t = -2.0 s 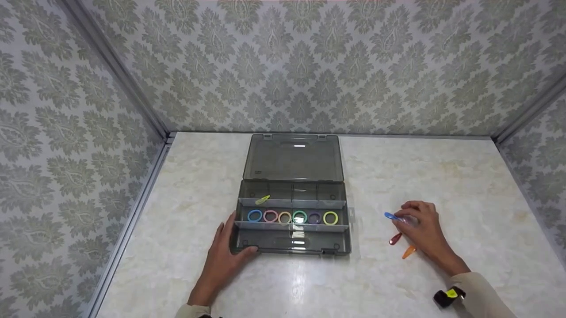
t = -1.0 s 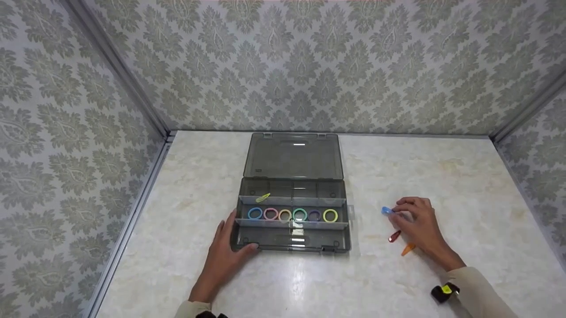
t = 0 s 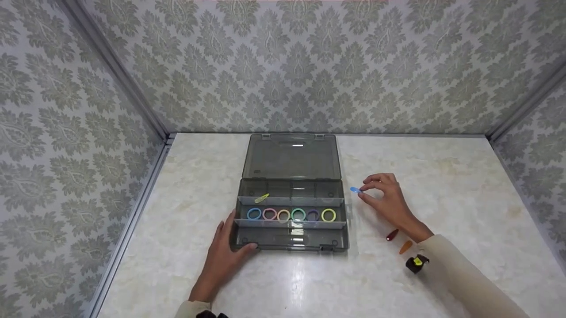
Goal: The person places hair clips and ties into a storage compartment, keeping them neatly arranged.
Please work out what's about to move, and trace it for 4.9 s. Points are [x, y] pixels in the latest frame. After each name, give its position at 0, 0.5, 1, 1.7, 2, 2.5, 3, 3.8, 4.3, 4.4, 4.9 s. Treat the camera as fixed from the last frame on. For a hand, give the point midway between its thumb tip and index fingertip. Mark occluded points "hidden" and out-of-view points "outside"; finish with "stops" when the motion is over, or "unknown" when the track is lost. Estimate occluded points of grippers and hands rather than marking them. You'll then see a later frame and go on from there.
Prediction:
blue hair clip: [356, 190] [333, 183] [316, 183] [296, 190] [289, 193] [281, 196] [278, 199] stops
right hand: [353, 192] [332, 185] [316, 184] [294, 189] [287, 190] [280, 193] [276, 194] [273, 195] [291, 193] [296, 192] [316, 191]

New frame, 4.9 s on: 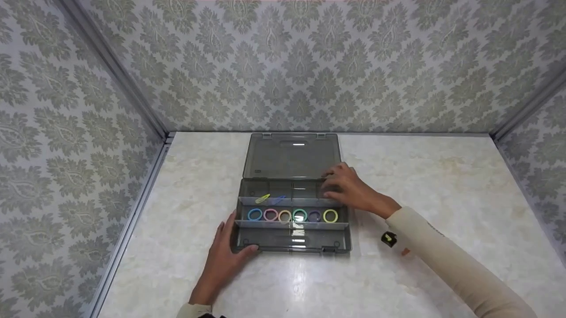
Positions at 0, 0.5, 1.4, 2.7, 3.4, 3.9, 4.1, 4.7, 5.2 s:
pink hair clip: hidden hidden hidden [404, 217] [405, 216] [404, 216] [404, 215] [394, 209] [378, 199]
right hand: [318, 192] [339, 191] [387, 197] [397, 215] [398, 214] [398, 215] [398, 215] [391, 205] [373, 197]

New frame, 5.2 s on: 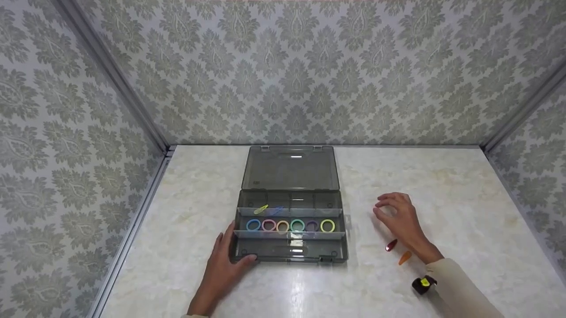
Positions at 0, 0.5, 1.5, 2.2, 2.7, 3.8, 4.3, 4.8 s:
pink hair clip: [373, 208] [355, 203] [322, 204] [304, 202] [296, 205] [294, 211] stops
right hand: [368, 207] [352, 202] [318, 204] [301, 201] [292, 203] [297, 203] [314, 201] [328, 202]

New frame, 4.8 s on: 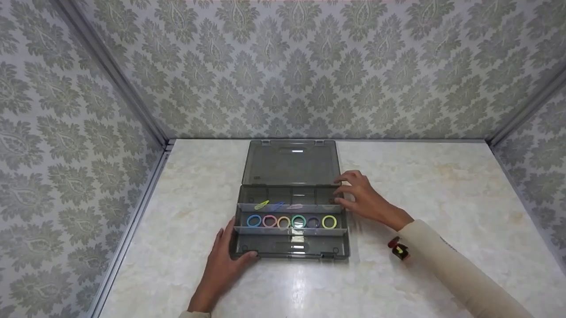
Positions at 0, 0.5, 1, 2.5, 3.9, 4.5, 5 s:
dark red hair clip: [393, 242] [393, 242] [393, 242] [393, 241] [383, 219] [365, 198] [347, 189]
right hand: [330, 198] [345, 202] [361, 220] [388, 240] [381, 222] [363, 200] [344, 192]

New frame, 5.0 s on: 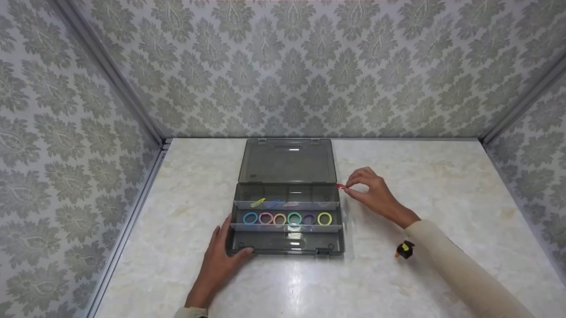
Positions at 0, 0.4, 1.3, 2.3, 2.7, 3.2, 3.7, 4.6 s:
dark red hair clip: [341, 186] [324, 188] [304, 194] [300, 199] stops
right hand: [339, 189] [322, 189] [303, 194] [297, 194] [308, 193] [324, 193] [341, 197] [375, 225]

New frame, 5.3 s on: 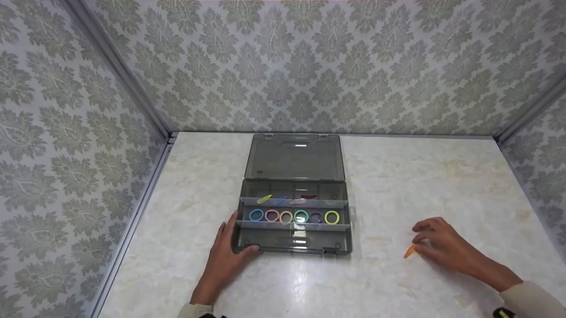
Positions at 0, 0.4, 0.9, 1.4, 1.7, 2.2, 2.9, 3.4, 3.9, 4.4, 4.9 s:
orange hair clip: [410, 252] [411, 251] [409, 250] [404, 244] [397, 235] [390, 223] [376, 202] [358, 195] [342, 194] [331, 193] [325, 195]
right hand: [408, 245] [409, 247] [408, 248] [405, 245] [397, 236] [390, 224] [376, 203] [358, 196] [343, 195] [332, 193] [325, 194]

